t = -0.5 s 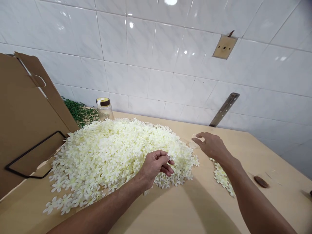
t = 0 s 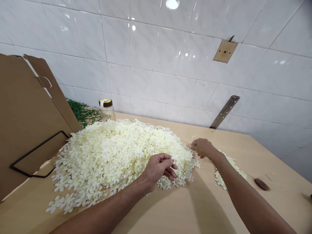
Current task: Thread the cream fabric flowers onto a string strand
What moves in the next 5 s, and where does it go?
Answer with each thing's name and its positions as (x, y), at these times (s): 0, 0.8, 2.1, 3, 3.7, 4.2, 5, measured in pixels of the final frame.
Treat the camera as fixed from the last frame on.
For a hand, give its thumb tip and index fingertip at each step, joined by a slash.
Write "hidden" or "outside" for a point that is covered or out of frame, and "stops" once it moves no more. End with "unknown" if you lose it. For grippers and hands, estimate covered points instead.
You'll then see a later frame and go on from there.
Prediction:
right hand: (192, 148)/(195, 151) (194, 143)/(196, 144) (179, 162)/(176, 161) (184, 163)/(187, 163) (177, 168)/(178, 161) (178, 172)/(176, 158) (182, 165)/(179, 156)

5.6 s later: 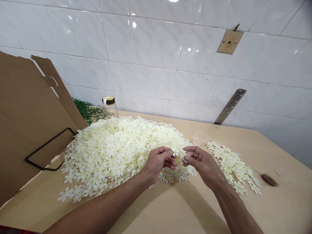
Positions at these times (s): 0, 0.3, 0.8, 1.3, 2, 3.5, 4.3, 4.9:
small stack of cream fabric flowers: (176, 153) (175, 153) (175, 150) (173, 148) (171, 146) (167, 143) (168, 144) (172, 148)
left hand: (174, 153)/(173, 155) (175, 153)/(173, 155) (174, 151)/(172, 151) (171, 149)/(170, 150) (168, 146)/(167, 149) (165, 144)/(165, 146) (167, 146)/(166, 146) (172, 149)/(172, 152)
right hand: (186, 156)/(184, 151) (188, 151)/(186, 149) (180, 148)/(181, 146) (179, 147)/(181, 149) (174, 141)/(179, 143) (181, 137)/(183, 135) (175, 144)/(174, 151) (182, 139)/(181, 139)

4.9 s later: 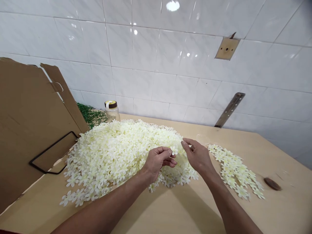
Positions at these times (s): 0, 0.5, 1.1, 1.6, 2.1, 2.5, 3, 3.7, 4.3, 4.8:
right hand: (183, 142)/(182, 142) (174, 152)/(174, 150) (174, 153)/(173, 152) (176, 150)/(175, 154) (176, 149)/(175, 155) (176, 148)/(176, 157) (180, 145)/(181, 154) (180, 146)/(180, 144) (174, 149)/(175, 154) (177, 148)/(178, 155)

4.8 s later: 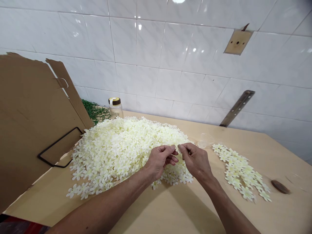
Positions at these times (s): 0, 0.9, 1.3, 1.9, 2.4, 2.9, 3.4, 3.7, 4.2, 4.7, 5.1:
right hand: (181, 146)/(181, 154) (184, 142)/(186, 151) (185, 143)/(185, 141) (178, 147)/(177, 150) (180, 146)/(178, 152) (177, 148)/(178, 152) (178, 146)/(177, 149) (179, 146)/(179, 150) (179, 146)/(177, 152) (183, 143)/(182, 151) (186, 141)/(183, 149)

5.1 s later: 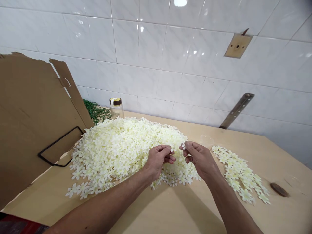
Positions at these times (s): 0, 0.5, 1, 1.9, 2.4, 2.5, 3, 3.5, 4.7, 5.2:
right hand: (186, 142)/(183, 150) (183, 146)/(182, 143) (177, 149)/(176, 152) (177, 149)/(177, 151) (179, 148)/(177, 152) (178, 148)/(176, 151) (178, 148)/(177, 153) (185, 143)/(184, 148) (178, 149)/(177, 153) (178, 148)/(176, 151)

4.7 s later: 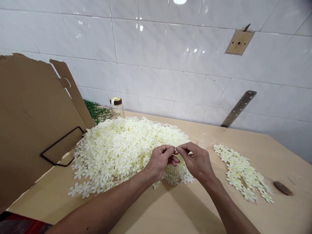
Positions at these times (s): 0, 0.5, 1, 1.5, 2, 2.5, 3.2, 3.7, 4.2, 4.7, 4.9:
right hand: (179, 148)/(178, 152) (179, 147)/(178, 150) (180, 147)/(180, 152) (178, 150)/(177, 147) (182, 147)/(179, 150) (179, 148)/(179, 150) (179, 151)/(178, 151) (178, 148)/(175, 151) (179, 148)/(181, 158) stops

